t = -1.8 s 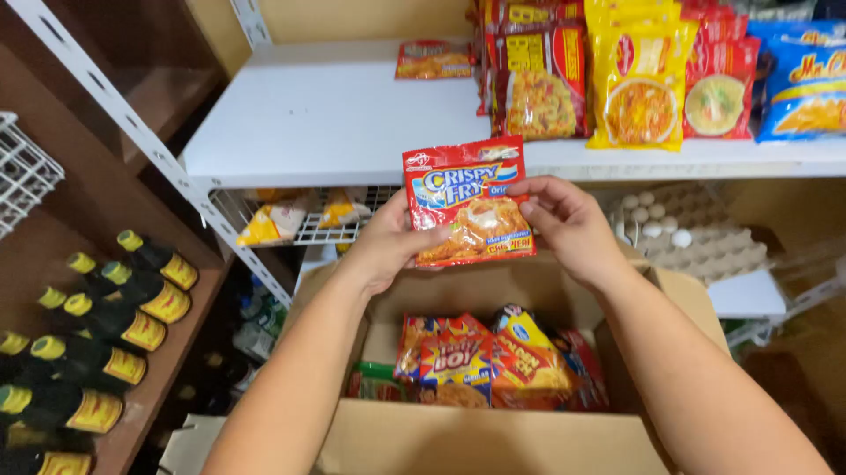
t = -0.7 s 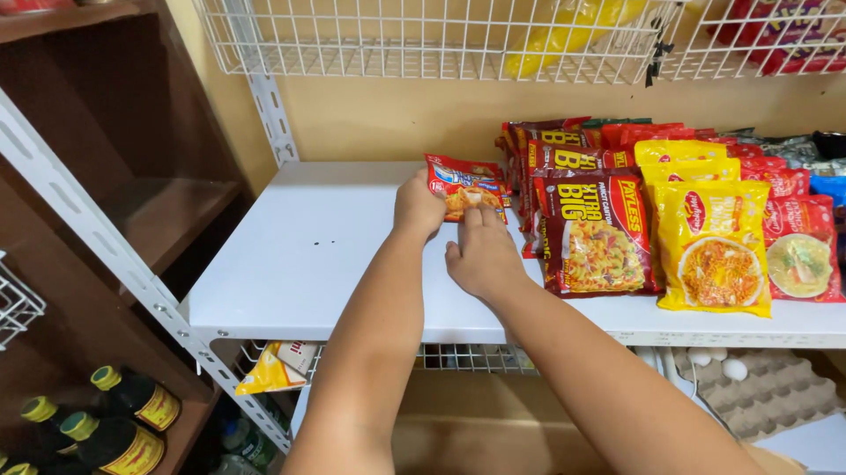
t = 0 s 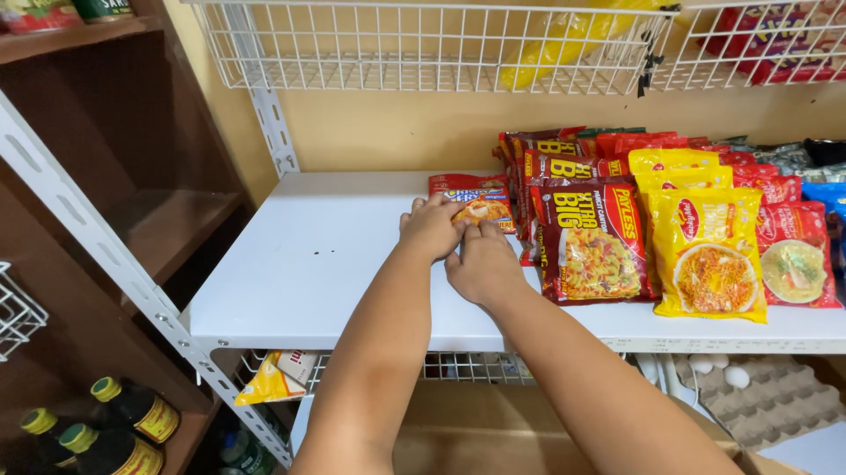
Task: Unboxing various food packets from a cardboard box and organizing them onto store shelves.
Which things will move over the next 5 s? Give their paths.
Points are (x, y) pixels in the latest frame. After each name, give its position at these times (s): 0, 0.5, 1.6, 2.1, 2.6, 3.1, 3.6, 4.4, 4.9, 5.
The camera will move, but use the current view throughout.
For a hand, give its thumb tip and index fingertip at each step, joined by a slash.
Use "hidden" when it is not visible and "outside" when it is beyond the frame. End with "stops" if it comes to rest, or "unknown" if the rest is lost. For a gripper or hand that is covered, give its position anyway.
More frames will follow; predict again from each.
left hand: (466, 224)/(464, 206) (466, 224)/(456, 209) (427, 222)/(421, 196) (432, 225)/(439, 213) (434, 228)/(443, 201) (440, 235)/(451, 223) (440, 239)/(452, 219) (538, 333)/(561, 301) outside outside
right hand: (451, 255)/(472, 226) (451, 257)/(473, 231) (451, 256)/(473, 237) (450, 260)/(469, 245) (450, 257)/(473, 242) (450, 256)/(482, 231) (450, 257)/(481, 232) (539, 359)/(522, 353) outside outside

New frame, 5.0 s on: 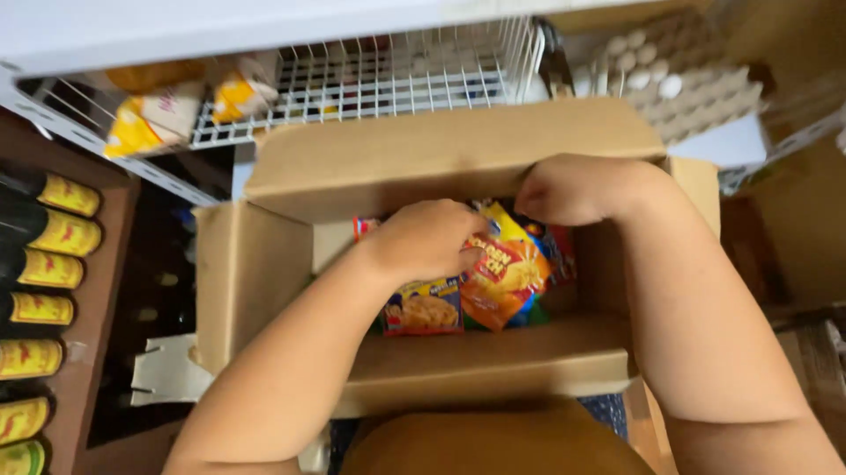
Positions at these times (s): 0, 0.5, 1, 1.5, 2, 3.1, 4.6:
red Crispy Fry Original packet: (559, 253) (552, 261) (544, 217) (498, 97) (485, 114) (495, 114) (493, 101)
left hand: (476, 258)/(487, 241) (473, 264)/(485, 227) (483, 237)/(472, 212) (448, 109)/(379, 0) (431, 59)/(465, 75) (416, 51)/(436, 53) (445, 74)/(464, 66)
right hand: (529, 213)/(531, 220) (530, 222)/(529, 200) (525, 221)/(531, 198) (565, 68)/(593, 68) (531, 61)/(525, 33) (587, 0)/(546, 20) (554, 37)/(540, 22)

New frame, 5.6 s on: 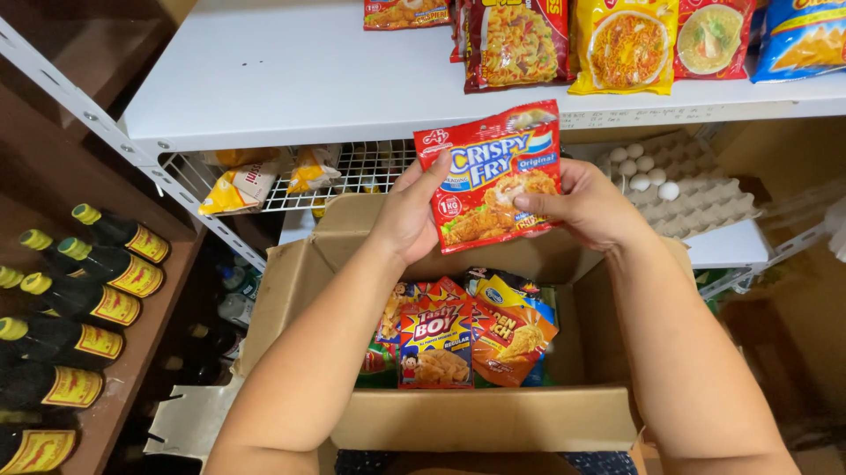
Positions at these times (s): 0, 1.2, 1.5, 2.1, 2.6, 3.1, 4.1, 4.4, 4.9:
red Crispy Fry Original packet: (490, 177) (405, 37) (387, 5) (400, 12) (408, 11) stops
left hand: (441, 154)/(463, 143) (376, 83)/(337, 17) (360, 46)/outside (381, 50)/(361, 34) (383, 58)/(374, 32) (383, 58)/(375, 35) (385, 60)/(373, 32) (384, 57)/(377, 13) (382, 59)/(377, 24)
right hand: (520, 196)/(510, 172) (460, 94)/(451, 67) (417, 64)/(416, 24) (396, 68)/(407, 57) (399, 69)/(412, 51) (400, 73)/(412, 56) (400, 73)/(420, 45) (399, 73)/(416, 54) (400, 74)/(405, 55)

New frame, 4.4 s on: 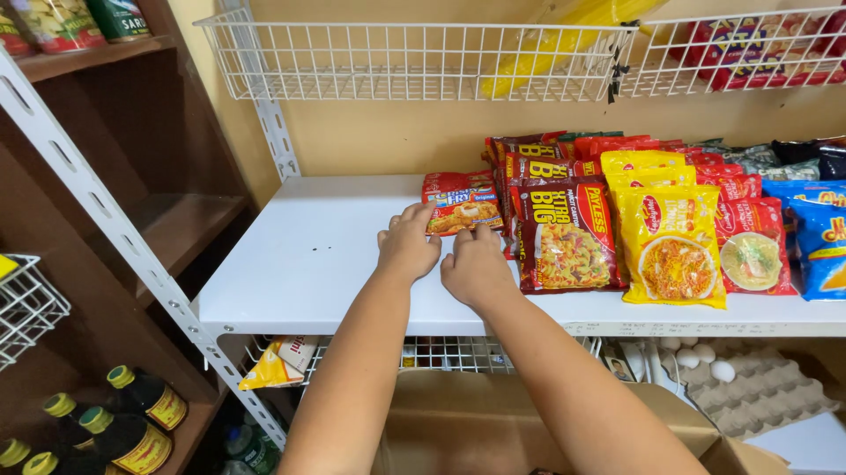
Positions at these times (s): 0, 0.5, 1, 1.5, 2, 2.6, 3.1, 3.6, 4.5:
red Crispy Fry Original packet: (463, 210) (462, 210) (463, 209) (477, 231) stops
black Crispy Fry Spicy packet: outside outside outside outside outside outside outside (598, 414) (587, 473)
left hand: (435, 240)/(431, 204) (432, 240)/(429, 210) (436, 242)/(437, 207) (534, 344)/(527, 311) outside outside (579, 473)/(578, 452) (537, 406)/(514, 355) (547, 430)/(545, 411)
right hand: (449, 258)/(465, 240) (451, 260)/(456, 243) (466, 286)/(455, 246) (563, 371)/(552, 344) outside outside outside (635, 411)/(623, 380) (598, 411)/(590, 387)

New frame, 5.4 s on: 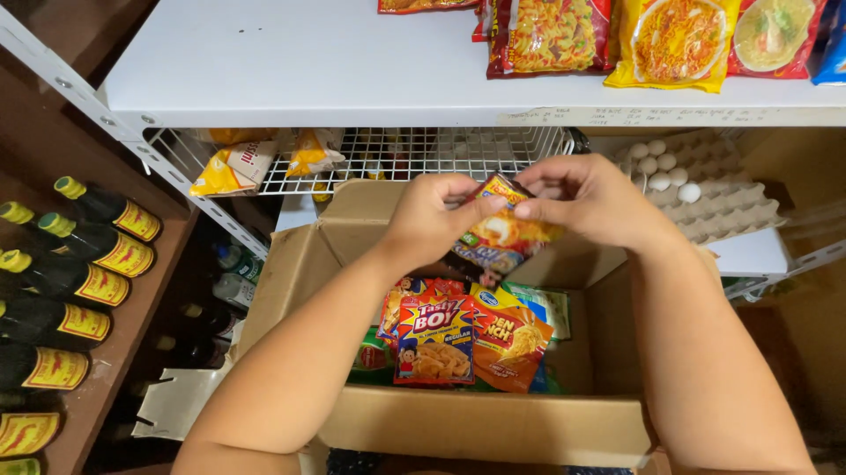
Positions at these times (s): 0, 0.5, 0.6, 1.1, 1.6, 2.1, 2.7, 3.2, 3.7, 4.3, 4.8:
black Crispy Fry Spicy packet: (497, 231) (540, 193) (536, 182) (501, 215) (519, 184) (508, 181) (511, 175) (489, 146) (490, 139) (442, 62) outside
left hand: (501, 205)/(499, 203) (479, 200)/(474, 203) (472, 179)/(470, 177) (474, 180)/(469, 180) (469, 189)/(460, 183) (471, 173)/(466, 173) (482, 203)/(479, 185) (462, 175)/(463, 158) (467, 187)/(462, 159) (402, 118)/(360, 30) (376, 34)/(381, 5)
right hand: (524, 209)/(516, 190) (571, 155)/(575, 147) (571, 146)/(572, 140) (541, 196)/(542, 182) (531, 185)/(525, 173) (525, 176)/(522, 153) (535, 161)/(532, 143) (525, 195)/(513, 171) (515, 182)/(507, 161) (495, 117)/(527, 19) (453, 37)/(441, 20)

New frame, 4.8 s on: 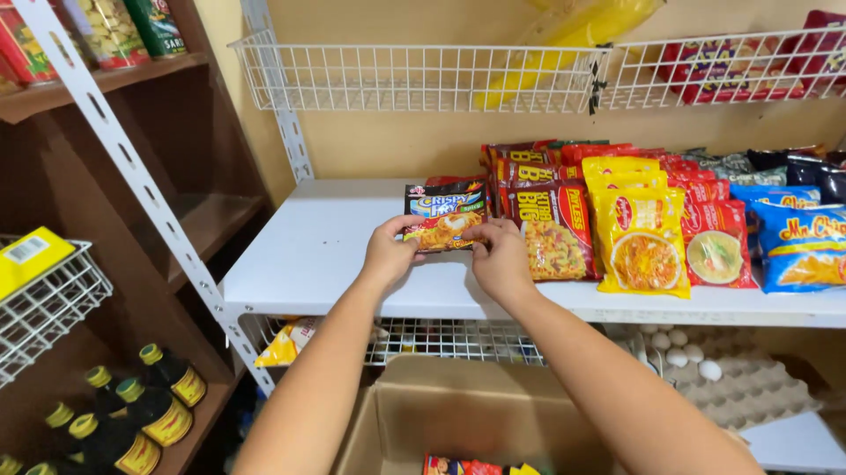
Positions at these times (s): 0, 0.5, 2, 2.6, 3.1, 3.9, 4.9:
orange and yellow Golden Crunch packet: (524, 470) (524, 470) (524, 470) (524, 470) (524, 470) outside outside
left hand: (420, 238)/(425, 220) (433, 239)/(442, 220) (441, 236)/(439, 222) (450, 259)/(456, 231) (508, 382)/(503, 369) outside outside/(502, 441)
right hand: (476, 245)/(468, 234) (450, 260)/(450, 252) (448, 257)/(457, 248) (468, 294)/(454, 274) (528, 394)/(519, 399) outside/(533, 456) outside

